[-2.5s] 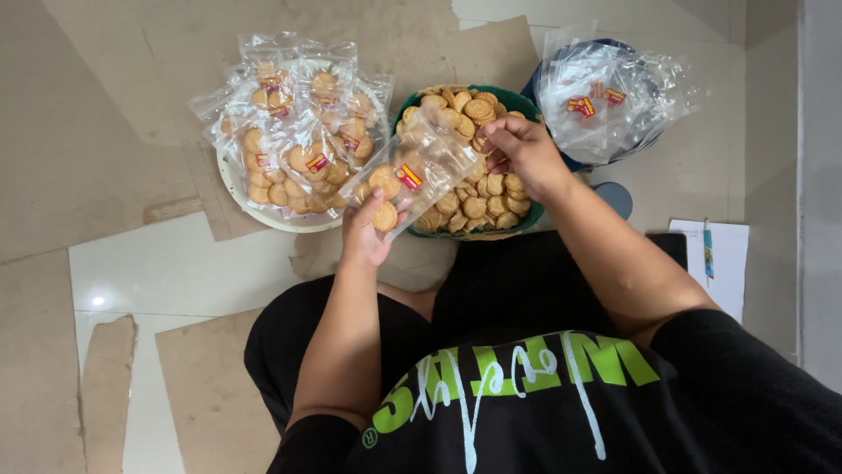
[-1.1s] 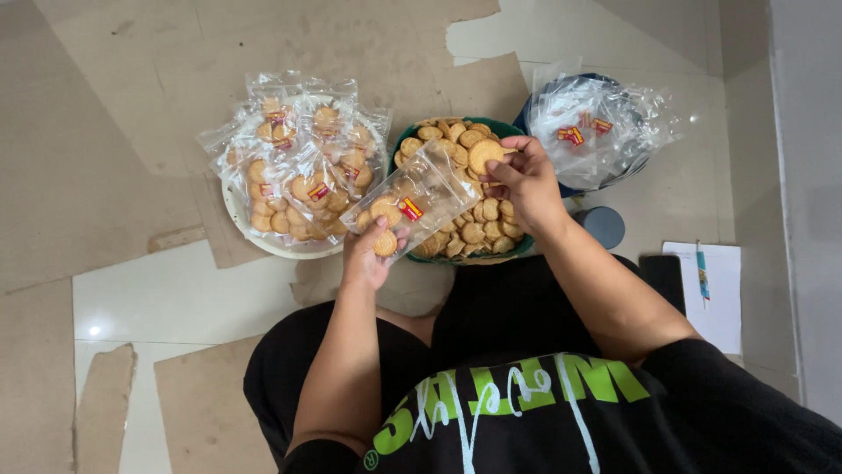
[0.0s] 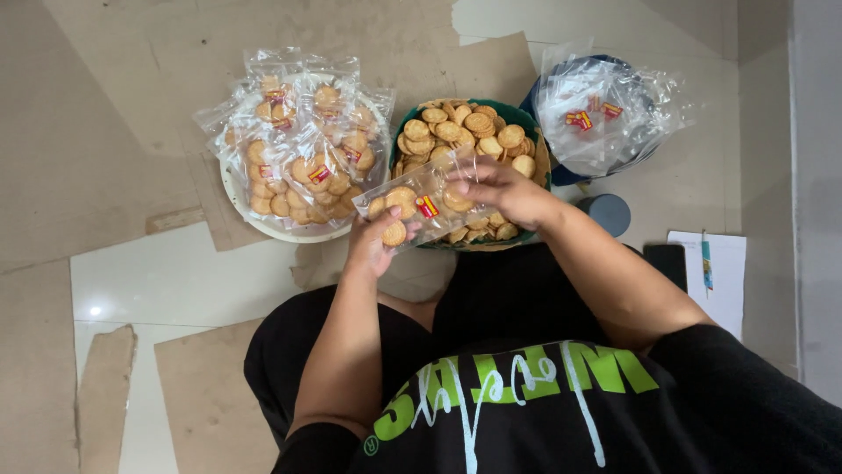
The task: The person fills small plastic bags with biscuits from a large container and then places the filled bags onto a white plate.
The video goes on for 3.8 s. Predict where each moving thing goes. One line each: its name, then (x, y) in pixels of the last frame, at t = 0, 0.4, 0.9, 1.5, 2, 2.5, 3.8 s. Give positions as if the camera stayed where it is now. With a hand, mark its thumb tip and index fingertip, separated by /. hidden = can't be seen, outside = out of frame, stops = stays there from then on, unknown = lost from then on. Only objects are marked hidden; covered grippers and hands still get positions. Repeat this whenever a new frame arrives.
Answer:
round biscuit: (458, 198) (445, 205) (441, 207) (430, 212) (422, 219) (418, 220) (405, 215)
right hand: (459, 187)/(452, 181) (453, 211)/(443, 186) (452, 210)/(437, 190) (456, 217)/(444, 196) (458, 211)/(441, 201) (461, 211)/(443, 199) (471, 172)/(455, 150)

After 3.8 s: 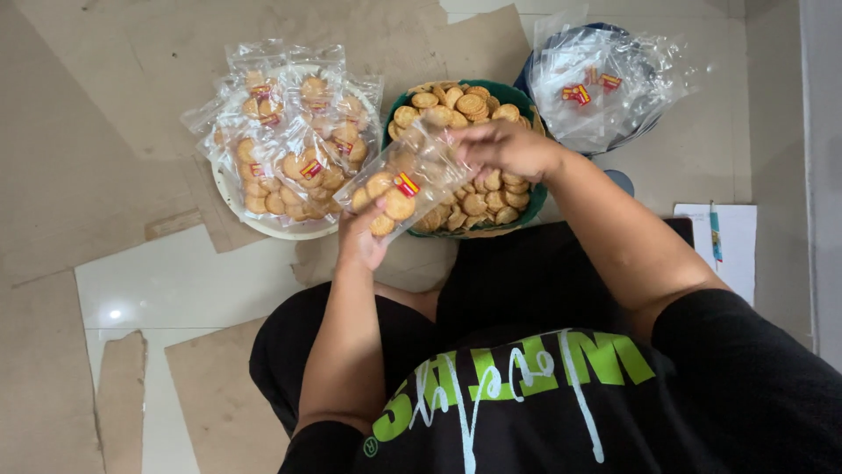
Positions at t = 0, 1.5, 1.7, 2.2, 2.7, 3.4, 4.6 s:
clear plastic bag with red label: (405, 182) (399, 180) (400, 180) (411, 186) (415, 187) (421, 193) (425, 200)
round biscuit: (399, 204) (392, 201) (395, 202) (402, 207) (408, 209) (411, 211) (421, 217)
round biscuit: hidden (481, 153) (490, 139) (472, 135) (467, 141) (469, 176) (447, 196)
left hand: (384, 201)/(376, 187) (374, 195)/(368, 187) (376, 199)/(371, 188) (386, 202)/(378, 188) (394, 204)/(384, 189) (397, 206)/(387, 192) (411, 209)/(404, 181)
right hand: (462, 156)/(445, 135) (485, 155)/(488, 142) (495, 141)/(499, 119) (478, 141)/(484, 116) (473, 145)/(477, 124) (476, 176)/(475, 153) (473, 210)/(450, 183)

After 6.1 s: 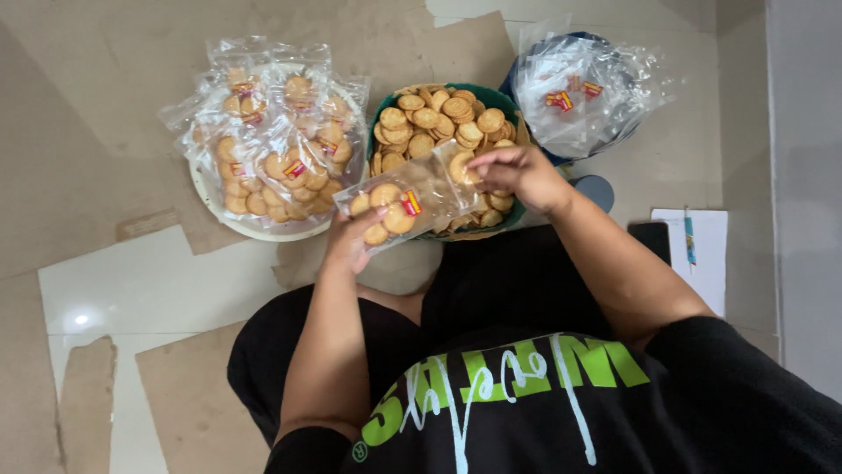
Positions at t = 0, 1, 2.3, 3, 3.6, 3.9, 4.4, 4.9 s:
clear plastic bag with red label: (407, 199) (399, 195) (411, 203) (412, 204) (410, 197) (399, 187) (385, 181) (389, 182)
round biscuit: (399, 217) (391, 216) (402, 219) (409, 222) (409, 216) (396, 209) (382, 206) (383, 207)
round biscuit: hidden hidden (446, 190) (418, 200) (408, 190) (395, 182) (377, 179) (380, 179)
left hand: (386, 213)/(376, 193) (376, 207)/(368, 192) (394, 210)/(385, 188) (398, 214)/(392, 190) (398, 211)/(389, 194) (384, 204)/(375, 192) (368, 203)/(356, 194) (369, 202)/(359, 192)
right hand: (479, 173)/(474, 162) (495, 185)/(498, 182) (463, 187)/(458, 181) (438, 214)/(428, 184) (444, 190)/(432, 171) (449, 164)/(437, 146) (501, 189)/(503, 182) (502, 186)/(499, 172)

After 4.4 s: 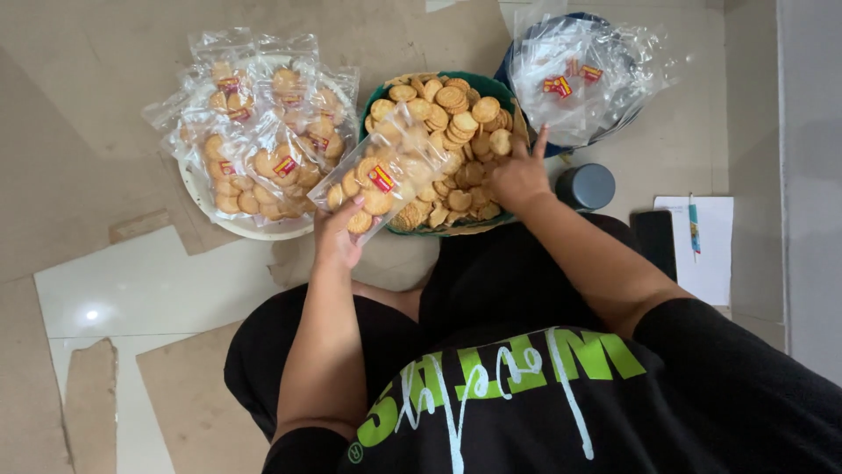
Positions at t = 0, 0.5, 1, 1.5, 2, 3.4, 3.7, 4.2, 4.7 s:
clear plastic bag with red label: (379, 174) (383, 175) (390, 179) (397, 185) (401, 190) (398, 188) (420, 201) (429, 206) (418, 198)
round biscuit: (376, 200) (378, 201) (387, 204) (390, 208) (393, 210) (394, 207) hidden hidden hidden
round biscuit: (371, 172) (374, 172) (384, 175) (391, 180) (396, 183) (396, 178) hidden hidden hidden
round biscuit: hidden hidden (475, 141) (474, 141) (450, 174) (419, 189) (437, 198) (434, 203) (431, 192)
left hand: (362, 197)/(350, 188) (363, 197)/(352, 187) (370, 200)/(361, 189) (375, 203)/(368, 192) (377, 207)/(369, 195) (379, 204)/(367, 186) (379, 213)/(393, 203) (426, 242)/(426, 210) (417, 218)/(417, 207)
right hand: (499, 180)/(501, 173) (500, 177)/(496, 162) (483, 146)/(490, 127) (482, 145)/(488, 127) (457, 171)/(457, 157) (436, 189)/(427, 172) (452, 180)/(447, 176) (418, 161)/(426, 160) (424, 179)/(432, 163)

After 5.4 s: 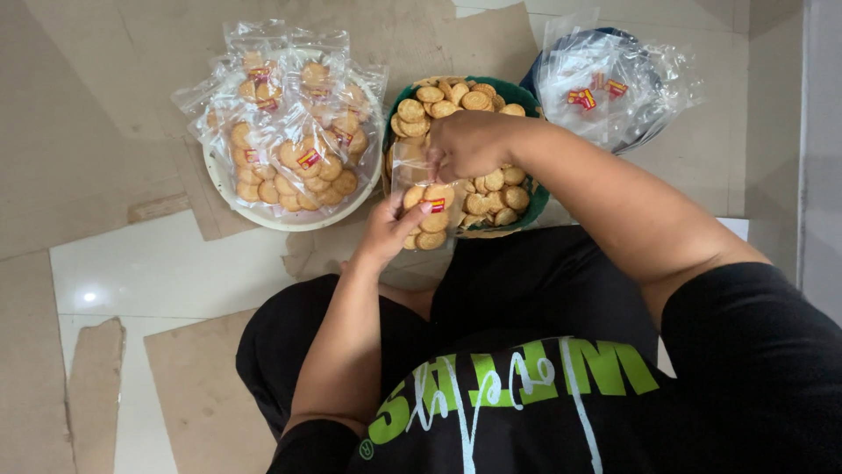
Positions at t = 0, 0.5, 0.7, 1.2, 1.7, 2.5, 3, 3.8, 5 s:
clear plastic bag with red label: (426, 200) (409, 191) (420, 196) (429, 203) (435, 205) (434, 213) stops
round biscuit: (439, 196) (416, 182) (427, 188) (441, 197) (446, 201) (447, 204) stops
round biscuit: hidden hidden hidden hidden (458, 125) (436, 166) (440, 188) (439, 192) (435, 195)
left hand: (433, 211)/(426, 206) (398, 191)/(401, 185) (410, 194)/(412, 188) (433, 211)/(428, 201) (441, 213)/(437, 198) (443, 217)/(434, 210) (448, 223)/(440, 213) (451, 232)/(443, 211) (447, 223)/(437, 183)
right hand: (440, 184)/(437, 182) (484, 164)/(482, 156) (472, 172)/(489, 161) (495, 158)/(501, 160) (466, 128)/(471, 107) (442, 166)/(439, 152) (454, 176)/(452, 181) (453, 187)/(443, 176) (441, 193)/(441, 182)

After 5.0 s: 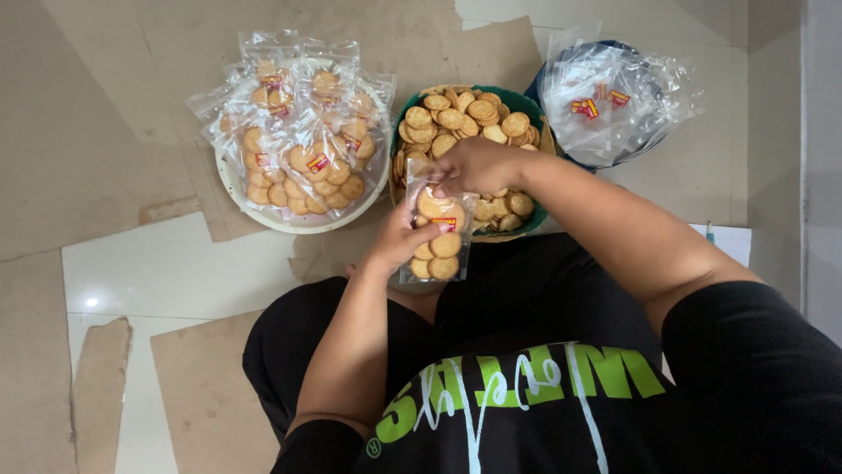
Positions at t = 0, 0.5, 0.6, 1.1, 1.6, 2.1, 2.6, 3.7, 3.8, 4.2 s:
round biscuit: (434, 203) (430, 210) (430, 210) (426, 214) (423, 218) (429, 223) (431, 215) (433, 214) stops
left hand: (446, 232)/(437, 191) (435, 215)/(436, 198) (433, 211)/(438, 204) (435, 205)/(436, 201) (411, 193)/(421, 201) (429, 198)/(427, 197) (412, 186)/(424, 193) (433, 180)/(428, 186) (431, 179)/(428, 187) (409, 176)/(419, 189)
right hand: (441, 201)/(440, 190) (452, 209)/(437, 201) (453, 214)/(440, 206) (432, 199)/(435, 187) (425, 194)/(429, 193) (427, 197)/(429, 194) (452, 176)/(459, 188) (430, 186)/(440, 188) (429, 187)/(438, 188) (456, 162)/(467, 176)

